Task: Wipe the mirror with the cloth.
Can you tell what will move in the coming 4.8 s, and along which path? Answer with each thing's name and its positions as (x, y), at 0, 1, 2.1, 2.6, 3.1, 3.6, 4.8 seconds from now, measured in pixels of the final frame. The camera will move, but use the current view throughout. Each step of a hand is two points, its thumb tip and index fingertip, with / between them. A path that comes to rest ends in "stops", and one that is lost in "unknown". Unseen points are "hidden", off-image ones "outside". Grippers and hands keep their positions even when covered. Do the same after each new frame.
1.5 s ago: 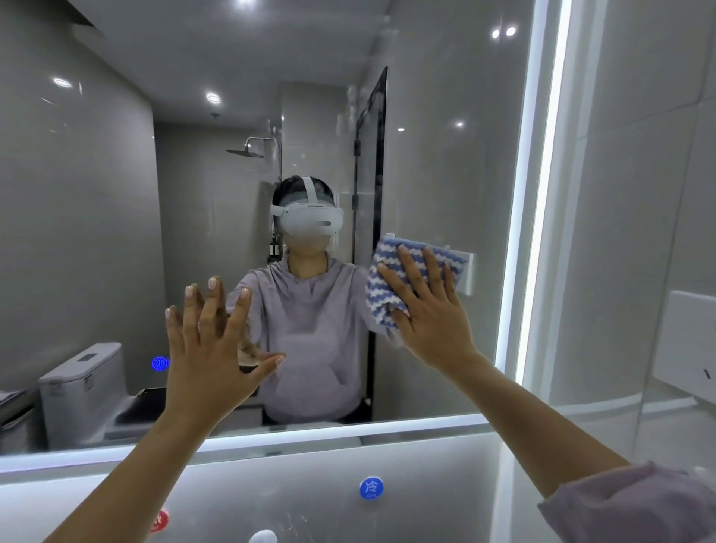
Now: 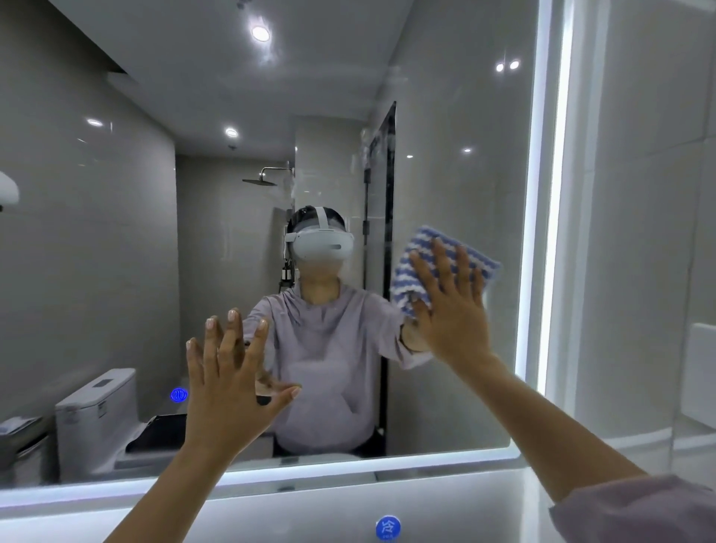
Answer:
blue and white zigzag cloth: (441, 272) (319, 264) (366, 231) (293, 235) (451, 191) (378, 216) (327, 183)
left hand: (298, 388)/(261, 323) (297, 387)/(259, 325) (298, 389)/(261, 324) (297, 389)/(261, 325) (297, 388)/(262, 325) (291, 368)/(256, 326) (264, 342)/(207, 240)
right hand: (406, 296)/(421, 254) (293, 291)/(285, 250) (331, 255)/(339, 212) (269, 259)/(256, 217) (421, 207)/(436, 168) (344, 244)/(354, 197) (306, 216)/(294, 172)

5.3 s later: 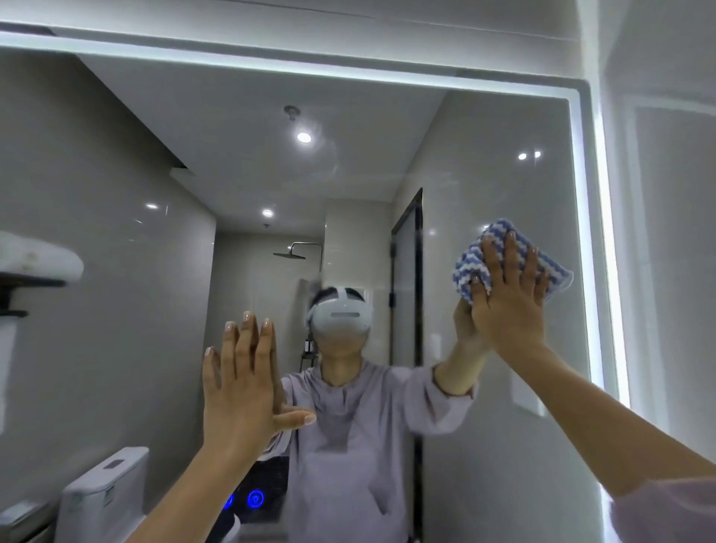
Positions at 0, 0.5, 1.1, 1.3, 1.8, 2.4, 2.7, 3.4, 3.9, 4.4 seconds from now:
blue and white zigzag cloth: (507, 266) (331, 309) (421, 244) (506, 241) (385, 262) (376, 237) (502, 225) (303, 248) (332, 195) (473, 192)
left hand: (322, 425)/(264, 329) (316, 415)/(254, 319) (324, 394)/(264, 336) (324, 392)/(263, 333) (324, 424)/(266, 330) (321, 395)/(263, 335) (323, 395)/(262, 333) (323, 416)/(256, 319) (321, 418)/(264, 334) (325, 412)/(263, 327)
right hand: (475, 278)/(492, 243) (304, 339)/(294, 295) (398, 265)/(394, 225) (477, 255)/(486, 218) (355, 286)/(355, 243) (353, 257)/(348, 217) (473, 239)/(485, 200) (276, 282)/(263, 238) (306, 217)/(298, 178) (442, 204)/(455, 167)

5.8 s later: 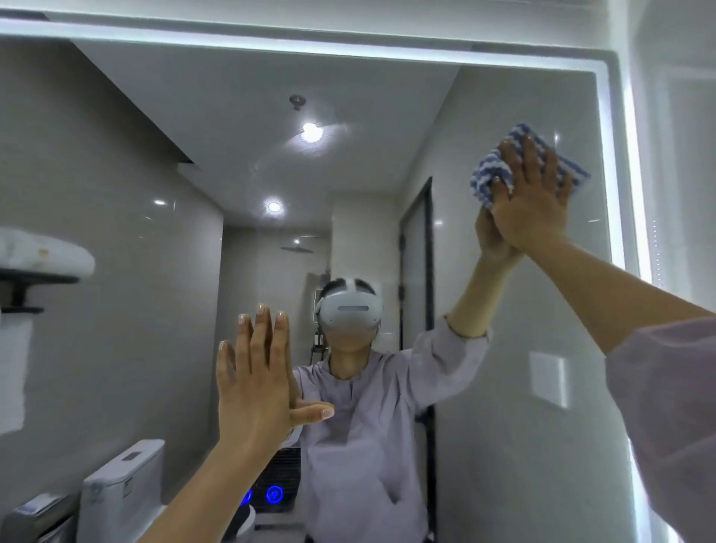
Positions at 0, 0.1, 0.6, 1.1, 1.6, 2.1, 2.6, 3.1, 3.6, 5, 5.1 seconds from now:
blue and white zigzag cloth: (526, 170) (529, 173) (312, 211) (459, 177) (545, 199) (489, 236) (582, 180) (472, 147) (430, 162) (531, 237) (530, 228)
left hand: (341, 400)/(276, 326) (343, 402)/(276, 325) (343, 391)/(278, 322) (341, 389)/(278, 326) (361, 377)/(285, 320) (460, 321)/(418, 268) (451, 325)/(416, 271) (440, 325)/(407, 281) (442, 324)/(411, 275) (443, 321)/(412, 267) (444, 319)/(412, 267)
right hand: (494, 180)/(507, 143) (498, 180)/(514, 143) (289, 243)/(273, 204) (432, 196)/(430, 158) (510, 212)/(526, 171) (465, 262)/(452, 222) (549, 189)/(563, 150) (441, 158)/(450, 118) (405, 179)/(394, 141) (495, 254)/(504, 212) (495, 242)/(506, 200)

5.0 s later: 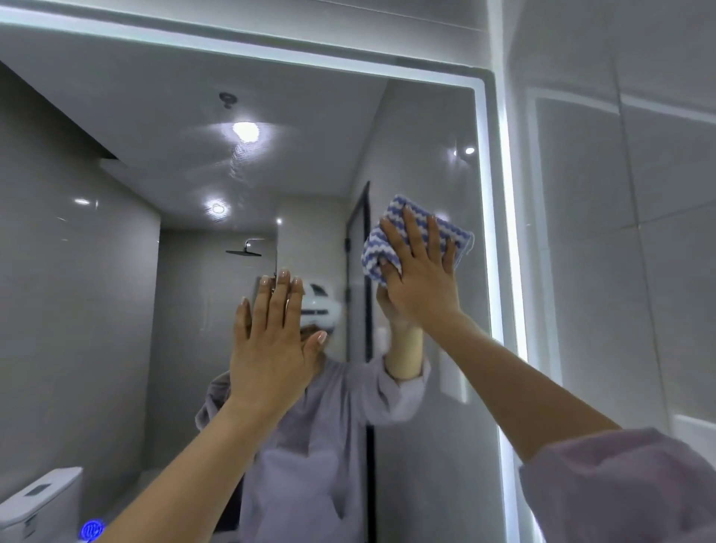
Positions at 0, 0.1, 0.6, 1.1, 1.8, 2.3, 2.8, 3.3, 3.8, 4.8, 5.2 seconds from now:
blue and white zigzag cloth: (413, 242) (412, 233) (387, 340) (386, 374) (430, 294) (463, 246) (368, 227) (348, 191) (283, 176) (336, 173) (238, 137)
left hand: (322, 326)/(289, 273) (322, 325)/(288, 273) (321, 326)/(289, 274) (323, 327)/(290, 275) (318, 329)/(292, 274) (206, 322)/(190, 269) (68, 288)/(67, 228) (103, 290)/(92, 228) (116, 300)/(101, 240) stops
right hand: (382, 258)/(388, 217) (381, 246)/(390, 206) (352, 368)/(357, 320) (349, 405)/(353, 356) (400, 297)/(420, 259) (482, 214)/(466, 227) (368, 195)/(401, 192) (340, 160)/(377, 148) (243, 169)/(271, 136) (302, 186)/(316, 148) (194, 148)/(210, 109)

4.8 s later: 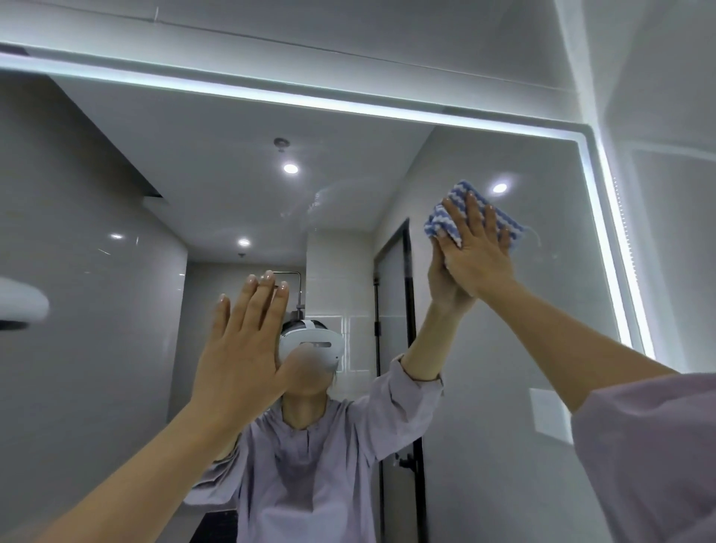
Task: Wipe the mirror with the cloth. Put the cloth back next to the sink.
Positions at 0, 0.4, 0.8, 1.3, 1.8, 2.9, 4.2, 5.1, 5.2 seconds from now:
blue and white zigzag cloth: (473, 219) (389, 188) (292, 211) (415, 180) (269, 200) (447, 281) hidden hidden hidden
right hand: (439, 231)/(450, 197) (350, 198)/(362, 164) (257, 239)/(249, 199) (376, 182)/(392, 155) (239, 228)/(226, 190) (426, 262)/(442, 243) unknown

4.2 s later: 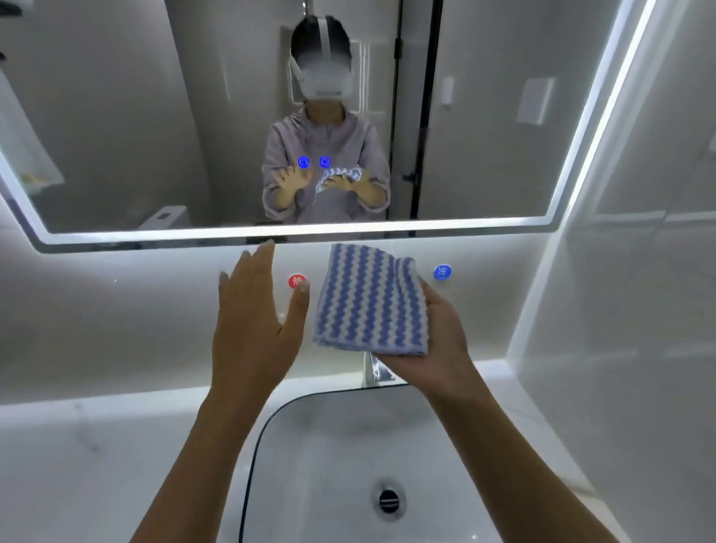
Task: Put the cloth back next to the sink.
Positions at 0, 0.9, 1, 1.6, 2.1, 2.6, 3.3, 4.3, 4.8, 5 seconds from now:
blue and white zigzag cloth: (373, 301) (330, 380) (334, 381) (326, 376) (313, 379) (304, 391) (449, 378) (512, 374) (493, 397) (494, 400)
left hand: (307, 279)/(272, 241) (303, 350)/(304, 355) (307, 352)/(306, 358) (295, 352)/(296, 354) (270, 361)/(281, 365) (285, 372)/(285, 368) (428, 357)/(423, 355) (491, 359)/(488, 365) (472, 391)/(479, 393) (476, 397)/(473, 395)
right hand: (406, 272)/(362, 277) (357, 354)/(355, 344) (362, 351)/(354, 345) (363, 341)/(332, 347) (341, 346)/(326, 346) (327, 367)/(321, 364) (477, 365)/(468, 360) (526, 362)/(523, 358) (504, 386)/(501, 386) (512, 390)/(507, 381)

